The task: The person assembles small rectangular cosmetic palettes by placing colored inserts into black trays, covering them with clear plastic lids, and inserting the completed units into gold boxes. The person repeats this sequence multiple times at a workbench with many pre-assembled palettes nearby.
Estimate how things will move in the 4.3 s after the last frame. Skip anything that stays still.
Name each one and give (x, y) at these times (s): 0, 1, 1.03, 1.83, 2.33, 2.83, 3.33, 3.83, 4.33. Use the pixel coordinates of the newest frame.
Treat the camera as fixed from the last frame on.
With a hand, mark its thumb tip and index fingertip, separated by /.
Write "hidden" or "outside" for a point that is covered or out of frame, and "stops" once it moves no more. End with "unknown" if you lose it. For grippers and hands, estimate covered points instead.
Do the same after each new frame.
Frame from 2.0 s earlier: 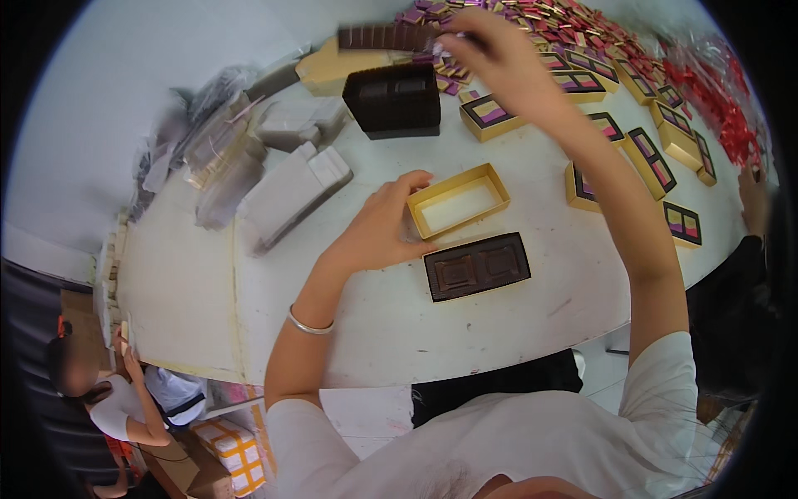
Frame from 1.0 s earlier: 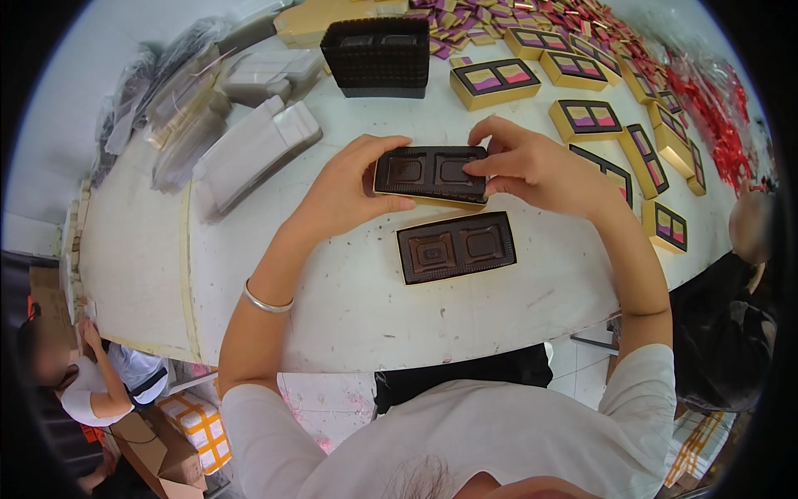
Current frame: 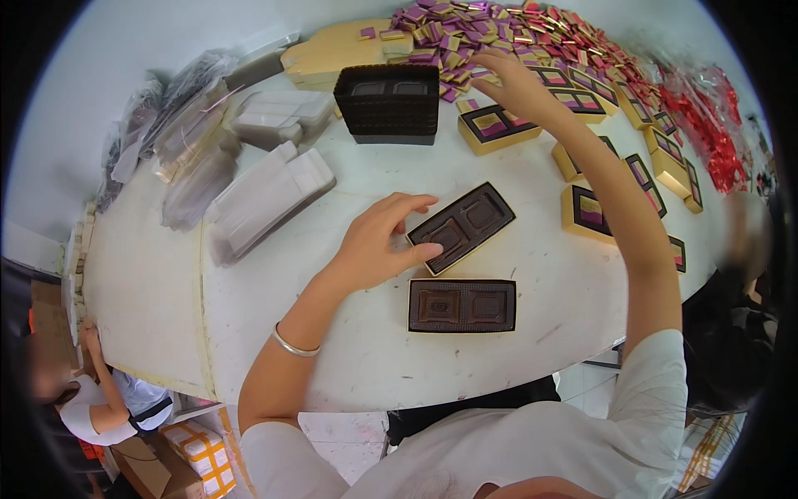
gold box with black tray: (461, 306) (461, 306) (461, 306) (461, 306) (461, 306) (461, 306) (456, 308) (431, 314) (465, 299)
purple and gold square: hidden (464, 237) (463, 235) (443, 245) stops
purple and gold square: hidden (454, 210) (450, 207) (389, 168) (442, 287) (440, 302) (427, 306) (434, 304) (442, 301)
left hand: (434, 251)/(434, 201) (438, 222)/(435, 200) (435, 222)/(431, 203) (381, 180)/(368, 172) (422, 291)/(425, 292) (448, 338)/(442, 321) (423, 337)/(426, 281) (423, 343)/(408, 292) unknown
right hand: (473, 83)/(470, 62) (471, 206)/(448, 199) (470, 209)/(447, 200) (458, 246)/(459, 247) (464, 303)/(450, 272) (468, 308)/(460, 289) (446, 329)/(442, 311) (444, 319)/(435, 311) (564, 62)/(575, 46)

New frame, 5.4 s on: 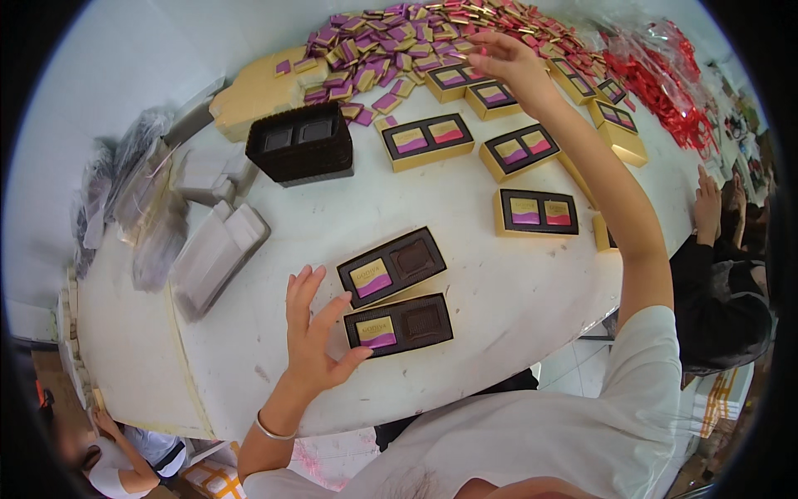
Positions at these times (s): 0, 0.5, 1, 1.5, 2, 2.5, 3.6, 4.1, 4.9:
gold cardboard box: (391, 268) (391, 268) (391, 268) (391, 268) (391, 268) (391, 268) (391, 268) (391, 268) (512, 174)
black plastic tray: (391, 267) (391, 267) (391, 267) (391, 267) (391, 267) (391, 267) (391, 267) (391, 267) (516, 172)
gold box with black tray: (398, 326) (398, 326) (398, 326) (398, 326) (398, 326) (398, 326) (398, 326) (401, 324) (526, 218)
pink and gold square: hidden hidden hidden hidden (397, 229) (422, 248) (536, 194) stops
pink and gold square: hidden hidden hidden hidden (464, 233) (462, 242) (416, 299) (418, 325) hidden
left hand: (374, 347)/(345, 294) (348, 334)/(325, 301) (352, 334)/(333, 306) (350, 333)/(330, 303) (386, 241)/(382, 199) (393, 257)/(377, 233) (401, 282)/(395, 291) (408, 349)/(396, 267) (188, 336)/(144, 334)
right hand: (472, 57)/(469, 39) (482, 39)/(496, 41) (470, 31)/(485, 40) (454, 78)/(450, 66) (437, 237)/(431, 199) (451, 266)/(434, 233) (437, 302)/(418, 286) (442, 326)/(425, 319) (538, 188)/(526, 151)

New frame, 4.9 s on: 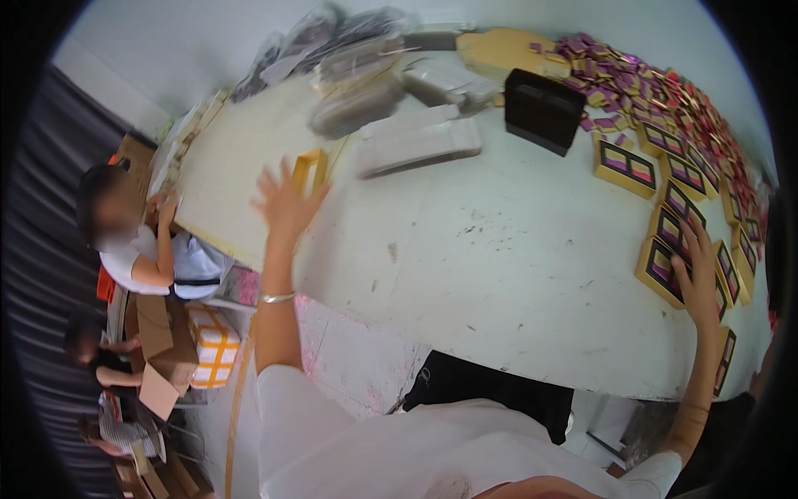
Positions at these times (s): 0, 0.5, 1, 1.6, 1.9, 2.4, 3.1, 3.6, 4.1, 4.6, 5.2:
gold cardboard box: (308, 175) (446, 263) (550, 258) (563, 254) (564, 251) (558, 252) (565, 258) (569, 251) (564, 252) (547, 260) (568, 258)
black plastic tray: hidden hidden hidden (572, 250) (570, 247) (563, 248) (569, 252) (570, 246) (565, 247) (551, 256) (573, 252)
purple and gold square: hidden hidden hidden hidden hidden hidden (606, 124) (618, 154) (562, 240) (547, 248) (553, 250)
left hand: (336, 184)/(294, 157) (419, 292)/(419, 236) (520, 278)/(538, 231) (535, 276)/(545, 214) (531, 273)/(551, 221) (527, 273)/(552, 224) (532, 288)/(554, 229) (537, 282)/(556, 221) (539, 284)/(556, 213) (531, 280)/(535, 239) (530, 296)/(528, 249)
right hand: (679, 256)/(685, 223) (593, 121)/(592, 112) unknown

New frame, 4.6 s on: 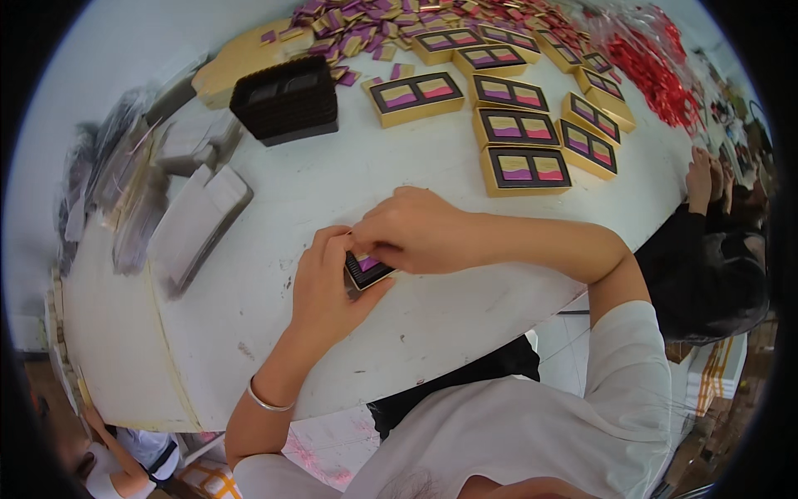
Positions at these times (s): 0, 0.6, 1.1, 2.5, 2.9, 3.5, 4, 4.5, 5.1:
gold cardboard box: (380, 262) (402, 235) (391, 235) (407, 241) stops
black plastic tray: (380, 259) (402, 233) (391, 233) (406, 239) stops
purple and gold square: (368, 259) (378, 249) (371, 248) (385, 252) stops
pink and gold square: hidden hidden (443, 28) (428, 226) stops
clear plastic sleeve: hidden hidden hidden (220, 250) (233, 249) (276, 212) (347, 117) (338, 133) (328, 202)
left hand: (385, 282)/(357, 245) (393, 299)/(357, 261) (394, 297)/(360, 263) (221, 260)/(195, 233) (242, 275)/(207, 249) (268, 250)/(231, 250) (331, 161)/(286, 161) (324, 172)/(280, 169) (371, 284)/(343, 127)
right hand: (380, 256)/(377, 256) (475, 18)/(483, 12) (439, 39)/(441, 31) (397, 185)/(424, 182) (346, 178)/(370, 176) (348, 188)/(341, 158) (402, 95)/(412, 21) (421, 134)/(403, 109) (411, 209)/(404, 195)

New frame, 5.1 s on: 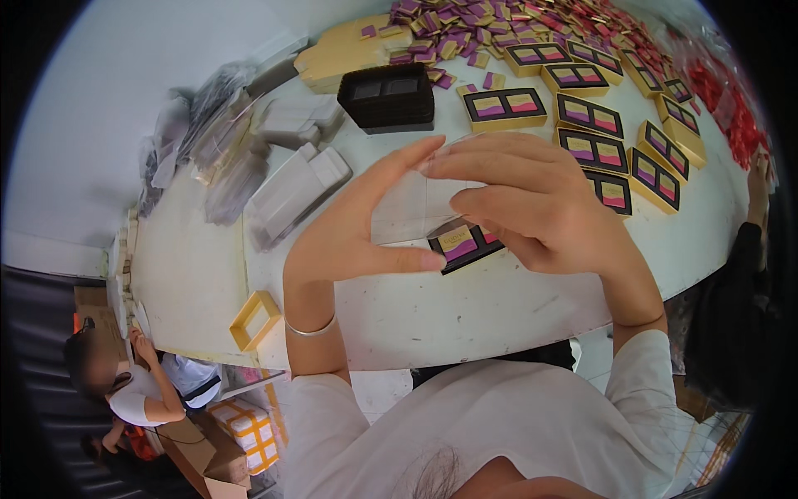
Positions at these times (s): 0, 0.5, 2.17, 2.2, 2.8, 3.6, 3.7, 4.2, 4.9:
clear plastic sleeve: (418, 202) (429, 166) (513, 149) (514, 131) (456, 115) (473, 154) (483, 158) (455, 172) (468, 184)
left hand: (440, 268)/(434, 141) (482, 203)/(399, 112) (377, 166)/(378, 92) (400, 170)/(383, 84) (480, 136)/(418, 81) (446, 166)/(449, 123) (452, 180)/(455, 136) (481, 175)/(434, 117) (499, 204)/(446, 112)
right hand: (479, 217)/(474, 207) (458, 183)/(443, 104) (532, 193)/(516, 155) (526, 178)/(508, 139) (578, 107)/(472, 36) (515, 140)/(491, 147) (527, 138)/(510, 164) (497, 174)/(451, 135) (521, 154)/(478, 129)

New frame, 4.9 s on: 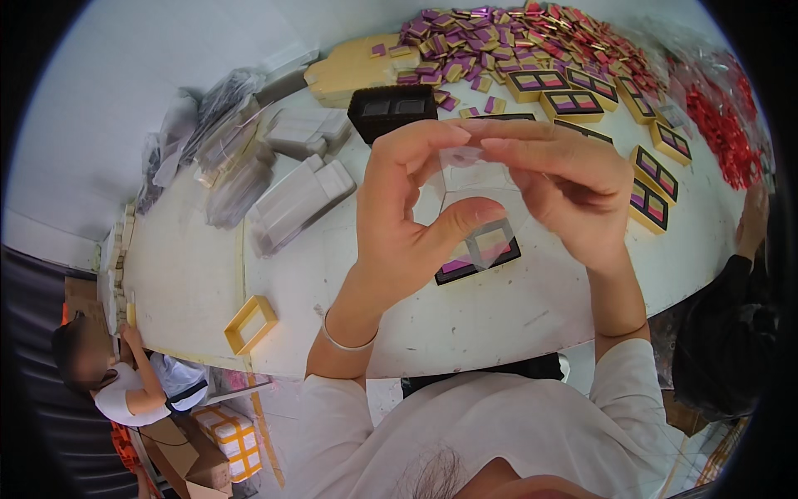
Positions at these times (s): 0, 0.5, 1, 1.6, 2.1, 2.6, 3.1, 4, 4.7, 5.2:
gold cardboard box: (475, 252) (475, 252) (475, 252) (475, 252) (475, 251) (499, 159) (466, 184) (404, 166) (413, 162) (407, 173)
black plastic tray: (475, 251) (475, 251) (475, 251) (475, 251) (475, 250) (503, 156) (472, 176) (411, 155) (419, 151) (414, 162)
purple and gold square: (456, 261) (456, 261) (456, 261) (456, 261) (460, 254) (493, 133) (459, 153) (404, 127) (413, 117) (417, 127)
pink and gold square: (493, 245) (493, 245) (493, 245) (493, 245) (494, 244) (539, 172) (507, 189) (450, 173) (466, 163) (468, 178)
clear plastic sleeve: (474, 200) (469, 203) (460, 199) (479, 191) (344, 159) (338, 139) (339, 116) (309, 124) (322, 118) (314, 129)
left hand: (500, 219)/(460, 136) (503, 221)/(465, 140) (467, 198)/(436, 151) (448, 171)/(410, 81) (265, 132)/(353, 104) (284, 120)/(340, 111) (307, 96)/(328, 74) (231, 133)/(304, 82) (238, 116)/(311, 77) (223, 137)/(294, 83)
right hand: (521, 175)/(487, 152) (529, 185)/(492, 169) (485, 204)/(471, 150) (510, 146)/(493, 114) (502, 269)/(481, 217) (527, 193)/(533, 130) (493, 218)/(498, 149) (435, 204)/(445, 127) (461, 192)/(464, 118) (465, 197)/(466, 121)

